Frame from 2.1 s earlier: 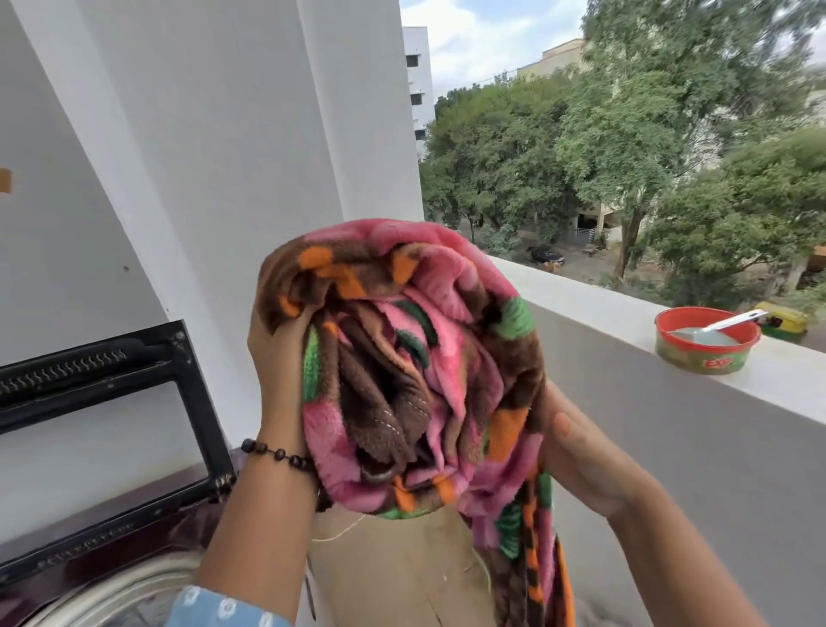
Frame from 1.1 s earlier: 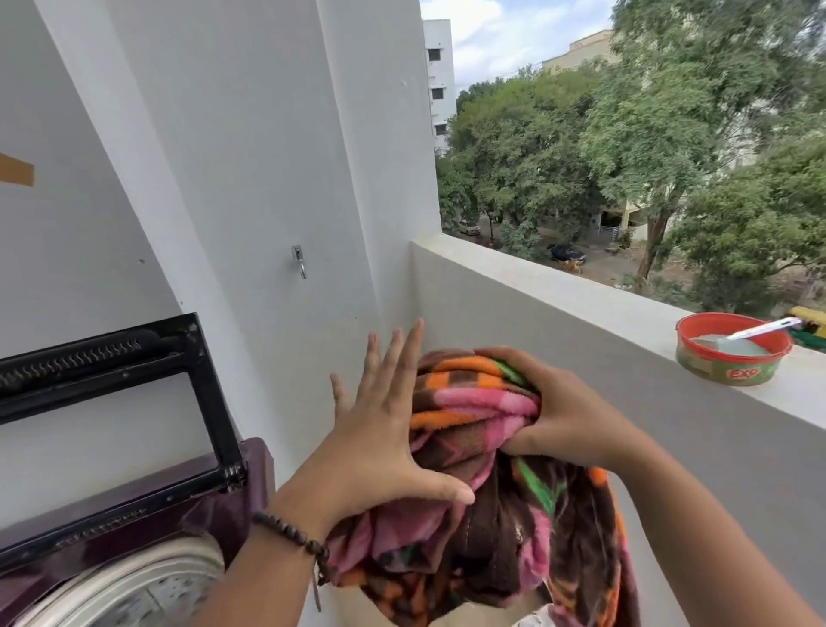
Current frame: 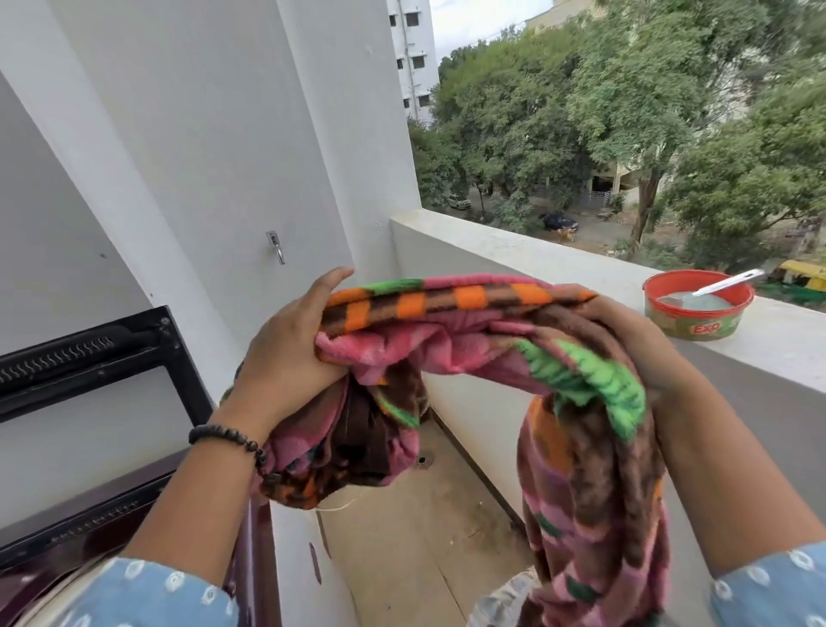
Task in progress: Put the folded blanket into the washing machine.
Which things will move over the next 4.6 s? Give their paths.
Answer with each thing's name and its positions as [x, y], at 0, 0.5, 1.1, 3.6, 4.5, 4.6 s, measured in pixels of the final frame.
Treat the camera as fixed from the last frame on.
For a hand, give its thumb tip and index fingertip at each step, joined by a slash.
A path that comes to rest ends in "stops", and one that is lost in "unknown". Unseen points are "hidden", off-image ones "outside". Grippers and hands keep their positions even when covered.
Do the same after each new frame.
pink and brown patterned blanket: [394, 381] [409, 381] [454, 368] [2, 590] outside outside
left hand: [361, 353]/[355, 269] [314, 300]/[300, 289] [389, 371]/[364, 356] outside outside outside
right hand: [564, 320]/[533, 314] [551, 417]/[516, 354] [524, 385]/[536, 349] [57, 498]/[39, 513] [139, 614]/[145, 610] [135, 619]/[142, 615]

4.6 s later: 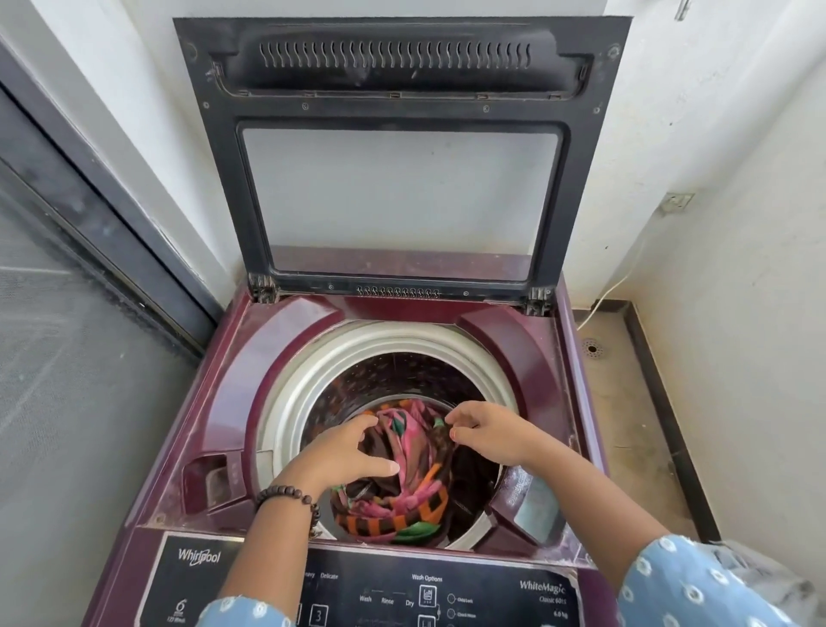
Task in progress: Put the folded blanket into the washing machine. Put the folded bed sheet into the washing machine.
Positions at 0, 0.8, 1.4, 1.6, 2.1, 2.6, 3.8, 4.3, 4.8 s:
light blue-grey patterned bed sheet: [761, 578] [761, 578] [761, 578] [761, 578] [761, 578] [761, 578] outside outside outside
left hand: [399, 467]/[379, 413] [521, 432]/[488, 371] [709, 487]/[677, 403] [784, 528]/[765, 444] outside outside outside/[768, 584] outside outside
right hand: [452, 430]/[445, 420] [532, 431]/[521, 396] [711, 476]/[745, 412] [768, 520]/[812, 462] outside outside [771, 618]/[782, 612] outside outside

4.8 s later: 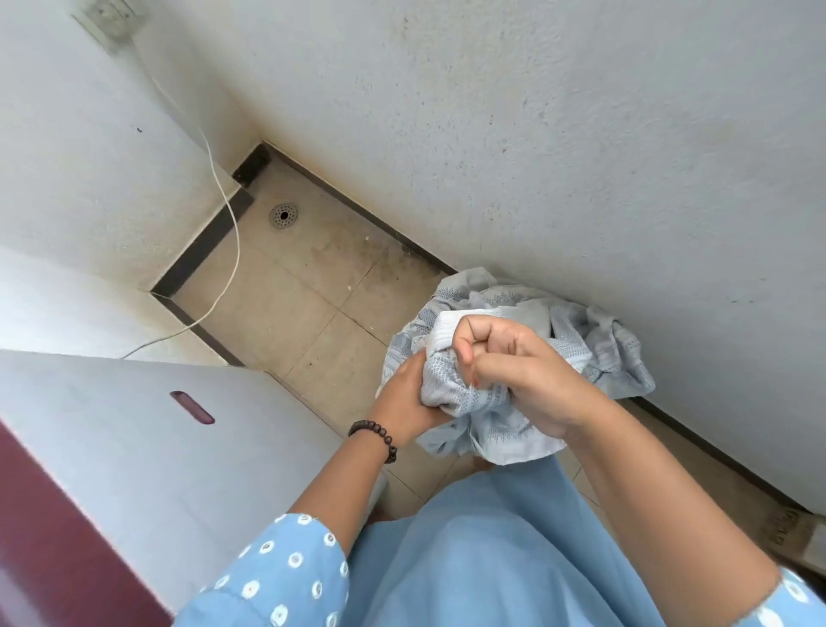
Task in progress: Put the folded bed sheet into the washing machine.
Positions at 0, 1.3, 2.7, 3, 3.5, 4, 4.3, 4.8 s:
light blue-grey patterned bed sheet: [503, 394] [664, 513] [590, 577] [735, 390] [525, 403] hidden [691, 468] [660, 371]
left hand: [463, 413]/[445, 359] [466, 402]/[384, 35] unknown
right hand: [465, 375]/[466, 367] [632, 188]/[699, 92] unknown

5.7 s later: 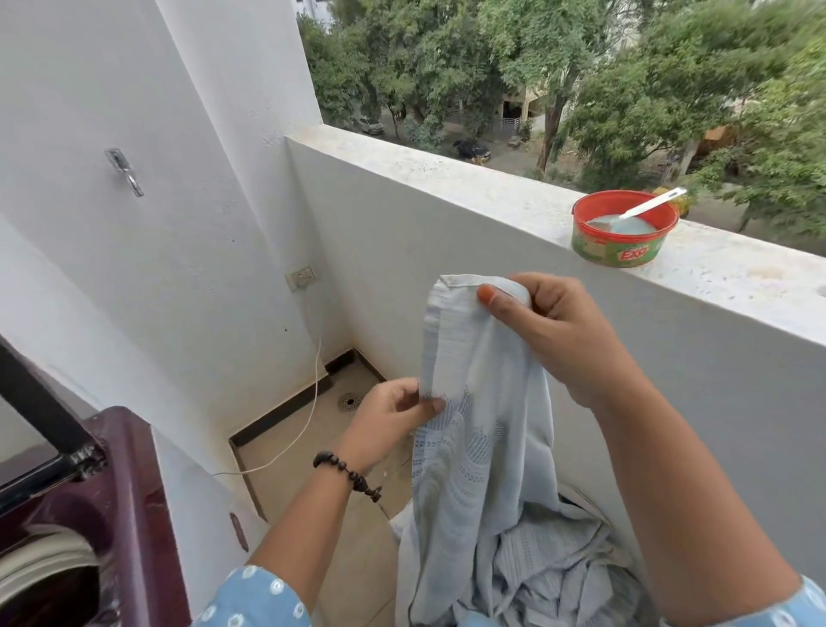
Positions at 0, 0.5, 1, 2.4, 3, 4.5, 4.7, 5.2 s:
light blue-grey patterned bed sheet: [490, 478] [500, 461] [485, 494] [494, 450] [518, 400] [537, 388] [534, 386] [476, 410]
left hand: [443, 403]/[449, 397] [436, 403]/[440, 412] [460, 312]/[465, 308] [444, 363]/[439, 345] [410, 341]/[432, 352] [503, 447]/[466, 391] [443, 418]/[449, 416] [415, 264]/[439, 288]
right hand: [482, 287]/[480, 314] [579, 245]/[564, 234] [440, 374]/[433, 331] [464, 303]/[461, 309] [560, 181]/[562, 166] [527, 187]/[541, 158] [543, 193]/[556, 165] [451, 323]/[437, 302]

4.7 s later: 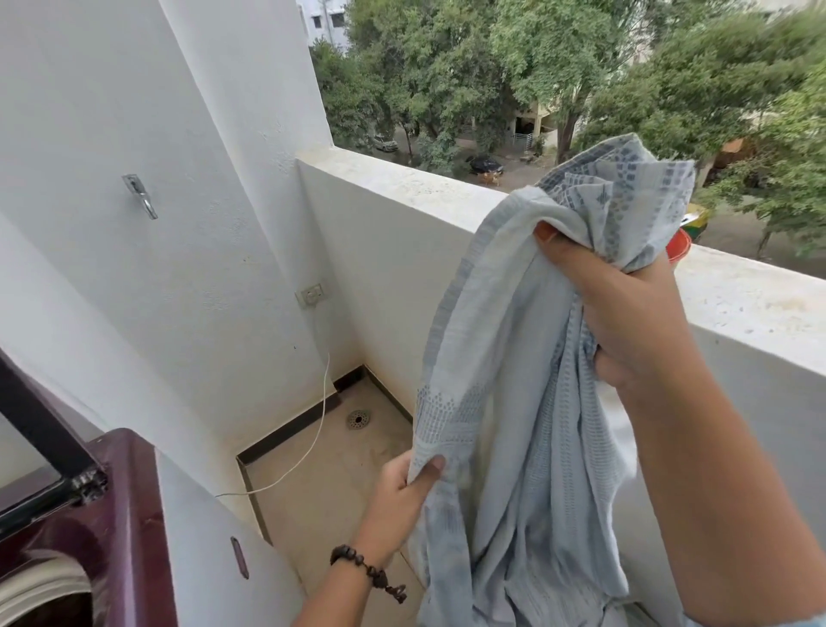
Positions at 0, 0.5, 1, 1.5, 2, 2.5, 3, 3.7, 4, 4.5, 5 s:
light blue-grey patterned bed sheet: [536, 427] [471, 456] [500, 453] [517, 449] [436, 457] [484, 442] [464, 453] [490, 438] [427, 445] [382, 492] [356, 444]
left hand: [443, 453]/[450, 450] [409, 299]/[436, 322] [436, 472]/[426, 435] [340, 345]/[359, 348] [415, 360]/[423, 347] [370, 430]/[380, 443] [434, 300]/[445, 311] [366, 385]/[371, 396] [323, 308]/[366, 309] [379, 344]/[370, 301] [320, 297]/[334, 308]
right hand: [540, 229]/[554, 199] [444, 363]/[431, 339] [473, 333]/[466, 307] [541, 332]/[530, 307] [415, 358]/[419, 324] [480, 304]/[479, 260] [427, 379]/[443, 325] [505, 310]/[518, 282] [415, 335]/[422, 305] [299, 420]/[359, 287] [314, 491]/[329, 409]

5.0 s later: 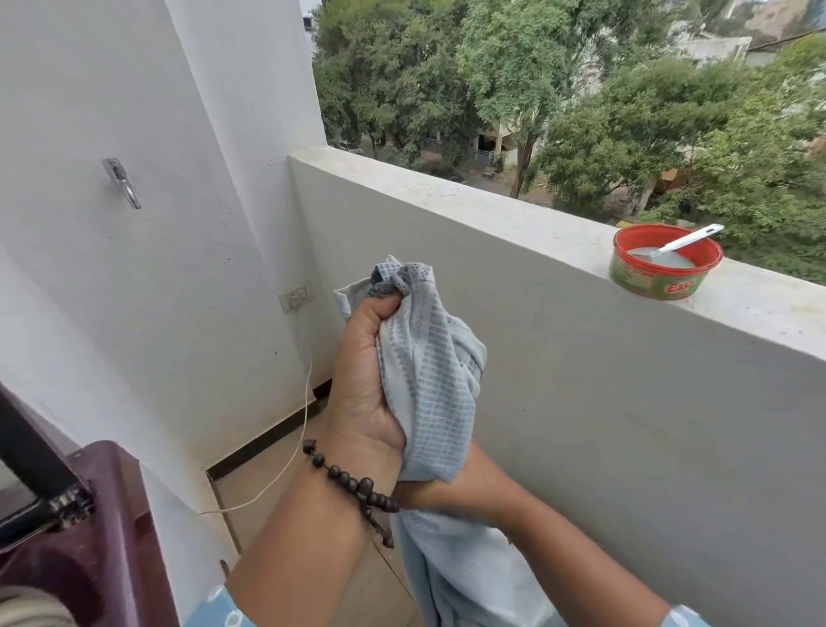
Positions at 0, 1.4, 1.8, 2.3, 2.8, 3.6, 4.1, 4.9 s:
light blue-grey patterned bed sheet: [439, 446] [420, 437] [501, 376] [396, 390] [412, 397] [476, 484] [444, 423] [485, 361]
left hand: [410, 289]/[428, 301] [370, 329]/[345, 268] [365, 360]/[354, 297] unknown
right hand: [382, 499]/[384, 411] [443, 487]/[438, 455] [551, 341]/[542, 319] [433, 470]/[424, 353] [427, 414]/[417, 377] [438, 405]/[436, 359] [460, 459]/[441, 395] [526, 371]/[520, 357]

